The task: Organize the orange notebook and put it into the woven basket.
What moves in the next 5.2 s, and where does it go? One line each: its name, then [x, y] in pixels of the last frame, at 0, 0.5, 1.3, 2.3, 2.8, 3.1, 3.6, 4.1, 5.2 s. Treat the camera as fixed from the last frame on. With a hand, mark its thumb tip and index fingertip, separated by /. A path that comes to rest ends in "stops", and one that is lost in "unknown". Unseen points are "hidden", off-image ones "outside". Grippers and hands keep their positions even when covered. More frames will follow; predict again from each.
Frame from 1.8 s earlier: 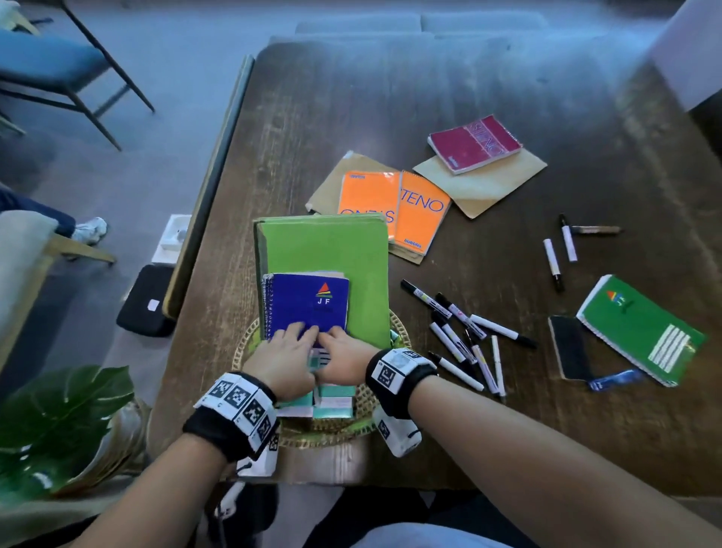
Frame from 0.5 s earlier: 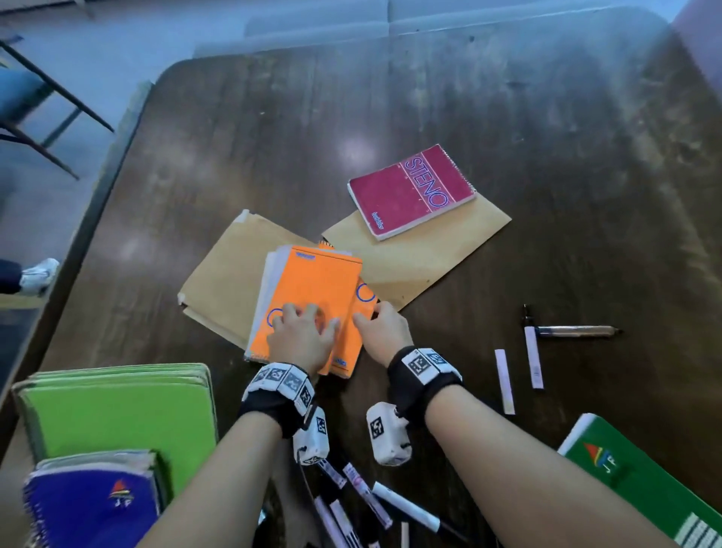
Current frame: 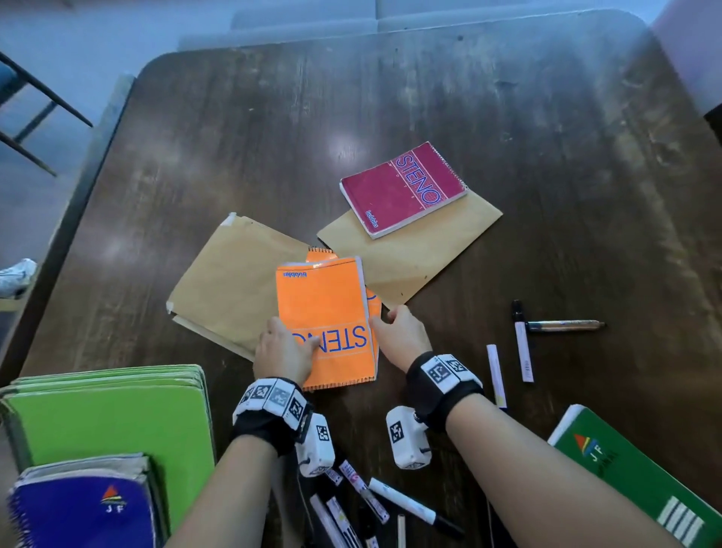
orange steno notebook: [326, 323] [357, 332] [333, 331] [395, 230] [404, 199] [407, 203] [422, 295] [436, 339] [444, 392]
orange steno notebook: [370, 307] [324, 267] [325, 244] hidden hidden hidden hidden hidden hidden
maroon steno notebook: [403, 189] [403, 189] [403, 189] [403, 189] [427, 145] [461, 185] [423, 231] [418, 257] [442, 342]
left hand: [317, 337]/[284, 333] [308, 314]/[296, 275] [327, 324]/[321, 320] [381, 207]/[363, 214] [396, 184]/[373, 185] [401, 193]/[377, 180] [413, 288]/[379, 271] [409, 327]/[390, 294] [435, 413]/[423, 387]
right hand: [372, 316]/[384, 319] [373, 306]/[374, 293] [347, 322]/[364, 318] [418, 216]/[425, 217] [429, 189]/[438, 196] [424, 191]/[439, 202] [440, 275]/[458, 274] [467, 328]/[491, 289] [482, 407]/[484, 375]

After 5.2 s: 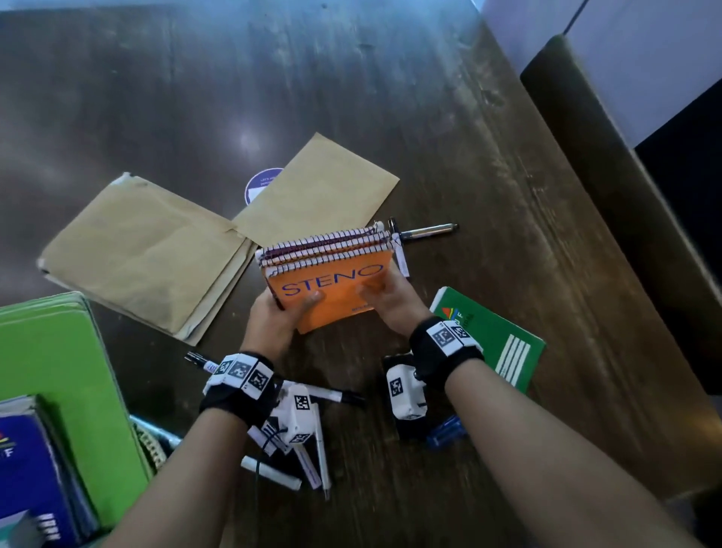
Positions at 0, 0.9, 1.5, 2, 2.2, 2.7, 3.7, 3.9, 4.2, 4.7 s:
orange steno notebook: [331, 285] [471, 335] [461, 359] [480, 319] [438, 284] [306, 276] [311, 295] [310, 294] [310, 293] [304, 299]
maroon steno notebook: [325, 246] hidden hidden [513, 234] [494, 198] hidden hidden hidden hidden hidden
left hand: [321, 297]/[312, 284] [477, 336]/[451, 343] [456, 353]/[442, 367] [479, 317]/[461, 301] [428, 285]/[413, 264] [284, 285]/[284, 265] [284, 307]/[285, 285] [300, 300]/[291, 279] [302, 297]/[292, 279] [297, 301]/[288, 286]
right hand: [363, 291]/[362, 267] [472, 295]/[473, 287] [461, 322]/[472, 299] [488, 293]/[495, 264] [453, 269]/[454, 239] [330, 265]/[336, 234] [337, 289]/[332, 279] [328, 295]/[328, 279] [324, 291]/[324, 276] [318, 292]/[320, 267]

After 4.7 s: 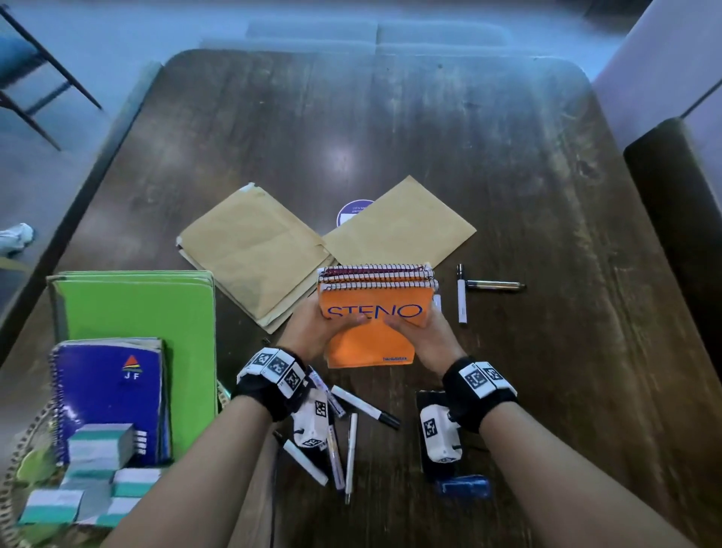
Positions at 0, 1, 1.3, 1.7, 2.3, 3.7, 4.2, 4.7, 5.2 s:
orange steno notebook: [372, 320] [102, 402] [118, 389] [116, 381] [123, 361] [115, 405] [113, 405] [104, 407] [74, 417]
blue spiral notebook stack: [109, 395] [109, 395] [109, 395] [109, 395] [109, 395] [109, 395] [81, 381] [68, 376] [33, 391]
large green folder stack: [141, 328] [141, 328] [141, 328] [141, 328] [141, 328] [141, 328] [177, 299] [176, 303] [167, 304]
teal and white small box: [100, 445] [100, 445] [113, 445] [100, 457] [115, 513] [90, 524] stops
left hand: [367, 320]/[362, 306] [30, 369]/[81, 357] [117, 455]/[113, 423] [96, 469]/[98, 434] [114, 527]/[132, 485] [85, 426]/[58, 377] [73, 408]/[62, 370] [78, 407]/[58, 372] [45, 425]/[31, 383]
right hand: [384, 317]/[391, 296] [160, 382]/[166, 350] [156, 376]/[153, 361] [160, 370]/[148, 350] [158, 363]/[161, 343] [141, 396]/[150, 373] [138, 399]/[152, 369] [126, 402]/[145, 369] [107, 411]/[122, 378]

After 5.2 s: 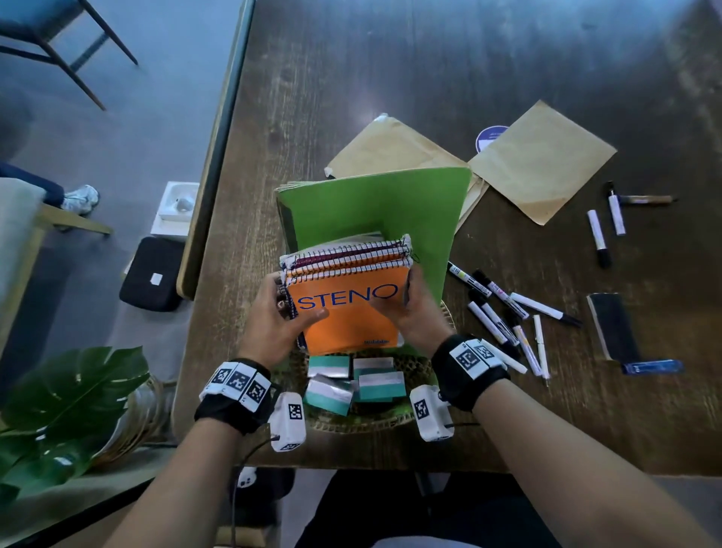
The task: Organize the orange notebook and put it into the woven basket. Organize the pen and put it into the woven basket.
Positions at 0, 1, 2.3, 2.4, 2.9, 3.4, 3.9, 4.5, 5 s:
orange steno notebook: [350, 305] [356, 298] [366, 293] stops
blue spiral notebook stack: [288, 292] [303, 276] [310, 288] stops
white marker with black cap: [544, 308] [544, 308] [544, 308] [544, 308] [544, 308] [544, 308] [522, 305] [509, 272] [519, 277]
white marker with black cap: [504, 357] [504, 357] [504, 357] [504, 357] [504, 357] [504, 357] [512, 365] [456, 301] [471, 308]
pink-labelled marker: [501, 295] [501, 295] [501, 295] [501, 295] [501, 295] [501, 295] [501, 295] [501, 295] [504, 278]
left hand: [327, 312]/[298, 281] [328, 296]/[289, 269] [333, 379]/[334, 361] [341, 370]/[339, 351] [515, 323]/[505, 321] [559, 319]/[547, 322] [507, 341]/[492, 335] [467, 303]/[459, 300] [489, 306]/[471, 300]
right hand: [371, 302]/[384, 271] [375, 299]/[402, 284] [364, 390]/[361, 361] [364, 385]/[364, 359] [527, 318]/[539, 328] [596, 313]/[620, 288] [532, 311]/[532, 303] [523, 279]/[521, 285] [515, 288]/[513, 287]

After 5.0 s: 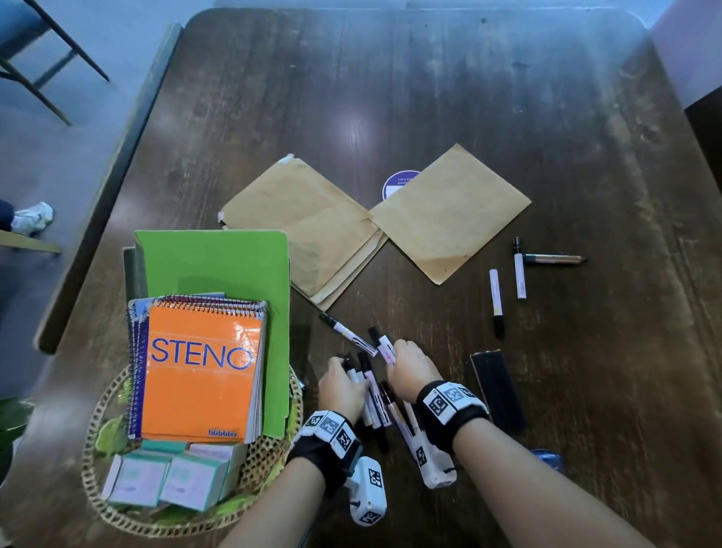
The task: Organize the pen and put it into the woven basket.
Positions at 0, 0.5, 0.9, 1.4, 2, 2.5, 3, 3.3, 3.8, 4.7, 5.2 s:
white marker with black cap: [398, 346] [408, 352] [395, 361] [288, 386] [270, 418] [269, 410] hidden hidden hidden [288, 407] [288, 407]
white marker with black cap: [352, 375] [361, 362] [359, 382] [239, 404] [248, 421] hidden hidden hidden hidden [250, 452] [250, 452]
pink-labelled marker: [384, 347] [397, 350] [385, 361] [281, 380] [270, 413] [274, 418] stops
lilac marker with black cap: [370, 407] [374, 391] [370, 400] [254, 426] [255, 417] [257, 413] hidden hidden hidden [263, 427] [263, 427]
marker with yellow-marked label: [347, 334] [347, 334] [347, 334] [347, 334] [347, 334] [347, 334] [347, 334] [329, 328] [349, 338] [390, 360] [393, 356]
marker with black-printed label: [375, 390] [375, 390] [375, 390] [375, 390] [375, 390] [375, 390] [375, 390] [375, 390] [375, 390] [420, 404] [397, 369]
marker and thin white pen: [404, 418] [404, 418] [404, 418] [404, 418] [404, 418] [404, 418] [404, 418] [406, 401] [420, 403] [437, 351] [435, 369]
left hand: [364, 378]/[348, 368] [369, 361]/[362, 356] [374, 366]/[372, 371] [255, 397]/[263, 403] [260, 425]/[270, 413] [256, 407]/[263, 390] [369, 348]/[374, 341] [362, 354]/[365, 346] [390, 367]/[382, 374] [409, 387]/[385, 379] [394, 384]/[381, 374]
right hand: [392, 360]/[394, 356] [407, 367]/[403, 371] [389, 388]/[378, 376] [266, 385]/[269, 399] [259, 424]/[261, 415] [264, 407]/[281, 368] [407, 398]/[435, 388] [400, 408]/[422, 400] [417, 419]/[432, 404] [438, 362]/[437, 360] [429, 370]/[427, 371]

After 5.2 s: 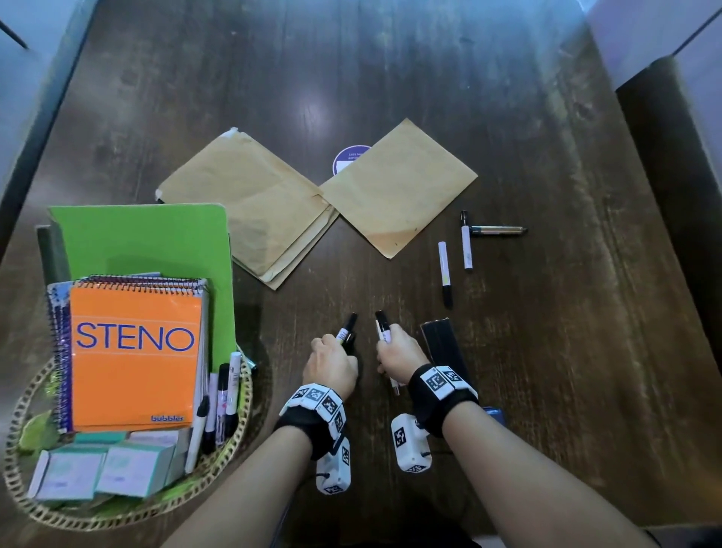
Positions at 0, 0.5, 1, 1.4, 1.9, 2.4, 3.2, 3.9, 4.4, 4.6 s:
marker with yellow-marked label: [345, 330] [285, 319] [155, 398] [160, 409] [161, 409] [174, 406] hidden hidden hidden hidden
marker with black-printed label: [350, 342] [301, 322] [182, 416] [191, 407] hidden hidden hidden hidden hidden hidden
marker and thin white pen: [386, 339] [320, 344] [200, 382] [197, 398] [195, 400] [196, 399] hidden hidden hidden hidden
metallic pen: [499, 230] [499, 230] [499, 230] [499, 230] [499, 230] [499, 230] [499, 230] [486, 228] [484, 235] [479, 242]
left hand: [346, 356]/[334, 348] [301, 336]/[297, 337] [201, 403]/[199, 397] [207, 413]/[198, 392] [214, 414]/[197, 383] [194, 409]/[193, 378] [405, 311]/[405, 314] [481, 255]/[457, 234] [456, 265]/[451, 251] [458, 269]/[452, 260]
right hand: [380, 341]/[379, 342] [308, 324]/[313, 338] [206, 371]/[200, 373] [209, 387]/[205, 383] [208, 390]/[205, 382] [210, 388]/[218, 382] [447, 285]/[450, 293] [492, 243]/[490, 218] [484, 243]/[487, 241] [472, 245]/[470, 254]

